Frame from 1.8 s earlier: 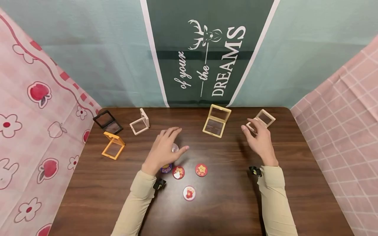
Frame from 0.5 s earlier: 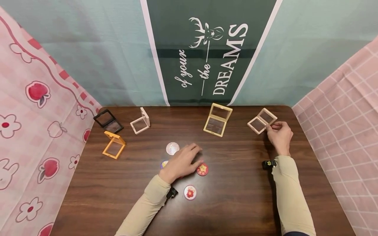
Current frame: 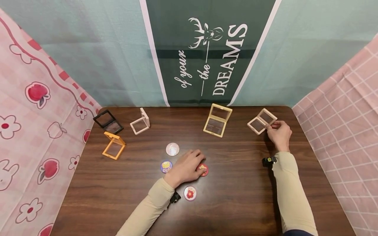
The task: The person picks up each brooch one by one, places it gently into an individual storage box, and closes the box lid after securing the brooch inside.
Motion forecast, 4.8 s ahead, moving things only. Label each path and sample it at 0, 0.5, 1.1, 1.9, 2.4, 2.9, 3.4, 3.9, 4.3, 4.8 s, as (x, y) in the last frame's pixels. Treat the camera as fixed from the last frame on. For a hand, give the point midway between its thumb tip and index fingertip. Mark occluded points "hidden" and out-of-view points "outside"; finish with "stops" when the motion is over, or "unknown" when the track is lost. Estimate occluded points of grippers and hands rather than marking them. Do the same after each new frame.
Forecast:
small beige hinged display box: (262, 121) (262, 121) (262, 121) (263, 124) (261, 126) (261, 128) (255, 130) (250, 132) (249, 135) (245, 139)
right hand: (276, 123) (274, 125) (274, 125) (275, 126) (273, 128) (273, 130) (268, 131) (262, 132) (261, 135) (258, 139)

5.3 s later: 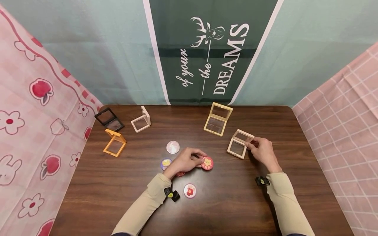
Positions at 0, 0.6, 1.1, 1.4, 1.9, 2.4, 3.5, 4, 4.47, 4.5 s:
small beige hinged display box: (240, 144) (237, 149) (234, 151) stops
red round brooch with yellow star: (207, 163) (209, 163) (212, 161) (215, 159) (220, 157) (225, 154) (231, 153) stops
left hand: (210, 161) (211, 161) (214, 159) (217, 156) (222, 154) (228, 152) (232, 151) stops
right hand: (252, 144) (250, 149) (247, 150) (247, 150) (247, 151) (247, 150) (250, 145) stops

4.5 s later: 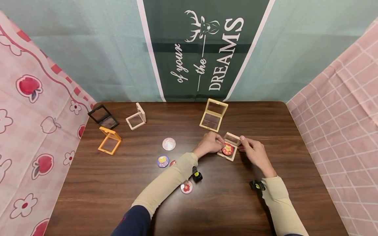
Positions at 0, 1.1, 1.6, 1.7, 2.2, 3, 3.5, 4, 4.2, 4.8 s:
right hand: (246, 141) (245, 141) (245, 141) (245, 141) (245, 142) (243, 145) (241, 148) (240, 152) (239, 153) (238, 156)

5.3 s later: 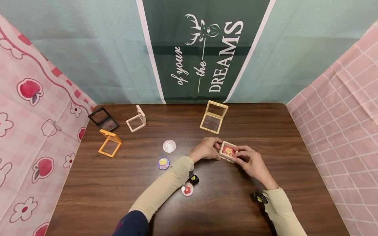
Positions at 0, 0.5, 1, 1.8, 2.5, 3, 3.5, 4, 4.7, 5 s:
left hand: (226, 152) (227, 152) (227, 150) (228, 152) (228, 152) (227, 153) (215, 148) (197, 143) (175, 137) (172, 141)
right hand: (238, 160) (237, 161) (237, 161) (237, 163) (237, 163) (240, 156) (239, 140) (235, 127) (231, 118) (229, 117)

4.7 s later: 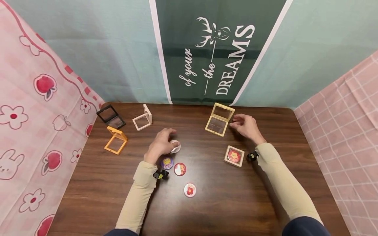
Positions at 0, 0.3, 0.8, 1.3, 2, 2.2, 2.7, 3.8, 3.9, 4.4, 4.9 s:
yellow hinged display box: (220, 119) (220, 119) (220, 119) (220, 119) (220, 120) (220, 121) (218, 124) (213, 136) (213, 137) (210, 142) (209, 144)
pale pink round brooch: (174, 146) (174, 146) (174, 146) (174, 146) (175, 145) (175, 146) (175, 145) (178, 145) (179, 145) (182, 145) (188, 145)
left hand: (181, 138) (177, 141) (178, 144) (178, 146) (178, 146) (177, 145) (174, 142) (177, 142) (177, 142) (181, 142) (187, 143)
right hand: (237, 120) (235, 120) (234, 121) (233, 118) (233, 120) (233, 121) (230, 124) (226, 137) (225, 138) (223, 142) (223, 144)

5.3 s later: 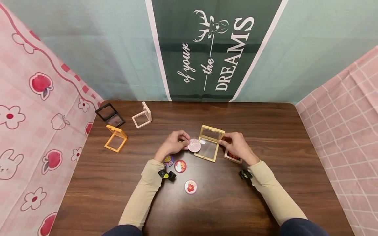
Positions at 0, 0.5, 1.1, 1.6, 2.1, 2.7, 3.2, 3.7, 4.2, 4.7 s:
pale pink round brooch: (194, 145) (201, 145) (205, 146) (207, 148) stops
left hand: (193, 142) (201, 142) (205, 143) (207, 144) (206, 144) (206, 145) (205, 145) (203, 144) (204, 149) (203, 149)
right hand: (223, 143) (223, 144) (223, 144) (223, 144) (223, 144) (223, 144) (223, 144) (223, 144) (225, 134) (227, 132)

